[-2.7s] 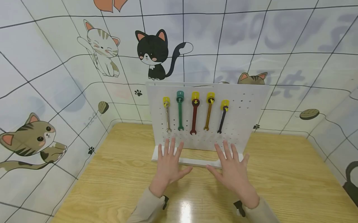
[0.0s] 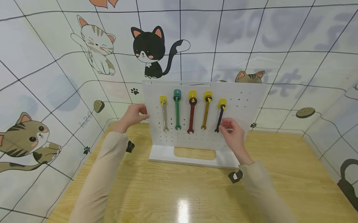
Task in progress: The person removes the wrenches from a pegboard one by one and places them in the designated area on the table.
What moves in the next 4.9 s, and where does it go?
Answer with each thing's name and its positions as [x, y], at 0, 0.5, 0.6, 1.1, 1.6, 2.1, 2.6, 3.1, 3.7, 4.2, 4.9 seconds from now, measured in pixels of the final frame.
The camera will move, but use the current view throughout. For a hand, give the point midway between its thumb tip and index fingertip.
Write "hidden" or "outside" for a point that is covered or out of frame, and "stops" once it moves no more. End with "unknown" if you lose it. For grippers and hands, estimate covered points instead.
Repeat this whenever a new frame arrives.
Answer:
purple wrench: [220, 118] [220, 119] [220, 119] [219, 121] [219, 124] [220, 126] [222, 128] [226, 126] [232, 129] [236, 144] [239, 159]
right hand: [224, 124] [222, 123] [221, 123] [220, 126] [220, 130] [221, 133] [223, 134] [227, 130] [234, 133] [237, 148] [241, 163]

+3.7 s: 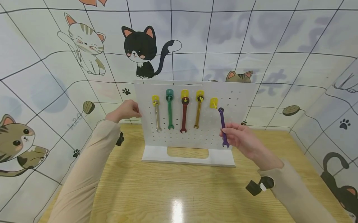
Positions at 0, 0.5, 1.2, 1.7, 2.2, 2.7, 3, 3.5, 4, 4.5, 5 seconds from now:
purple wrench: [223, 127] [228, 142] [231, 156] [234, 167] [240, 177] [246, 186] [247, 189] [249, 193] stops
right hand: [225, 131] [229, 146] [232, 160] [235, 171] [241, 181] [246, 191] [249, 195] [251, 198] [253, 200] stops

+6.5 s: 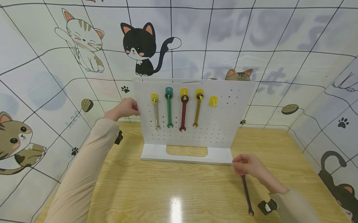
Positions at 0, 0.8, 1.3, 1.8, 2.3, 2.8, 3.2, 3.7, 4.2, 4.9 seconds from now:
right hand: [235, 165] [224, 145] [216, 134] [207, 120] [202, 112] [200, 110] [199, 109] [198, 110] [198, 112] [196, 122]

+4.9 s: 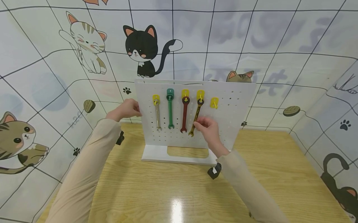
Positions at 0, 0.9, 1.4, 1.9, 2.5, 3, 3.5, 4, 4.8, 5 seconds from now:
gold wrench: [196, 118] [197, 123] [200, 121] [203, 118] [206, 128] [209, 137] [211, 144] [215, 153] [226, 164] [230, 166]
right hand: [197, 123] [199, 129] [202, 126] [206, 122] [208, 132] [210, 141] [214, 148] [217, 157] [228, 167] [231, 169]

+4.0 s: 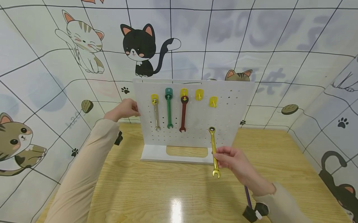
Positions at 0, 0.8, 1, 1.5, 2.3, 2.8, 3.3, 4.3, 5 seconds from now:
gold wrench: [214, 152] [226, 163] [230, 164] [238, 171] [253, 178] [257, 185] [258, 189] [256, 191] [254, 194]
right hand: [216, 156] [227, 166] [230, 168] [238, 175] [254, 182] [259, 188] [260, 193] [260, 197] [259, 189]

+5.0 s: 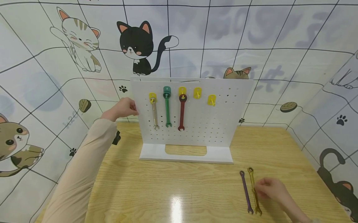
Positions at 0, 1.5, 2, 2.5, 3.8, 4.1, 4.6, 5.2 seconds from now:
right hand: [258, 187] [231, 160] [221, 154] [209, 146] [186, 120] [185, 117] [182, 119] [183, 124]

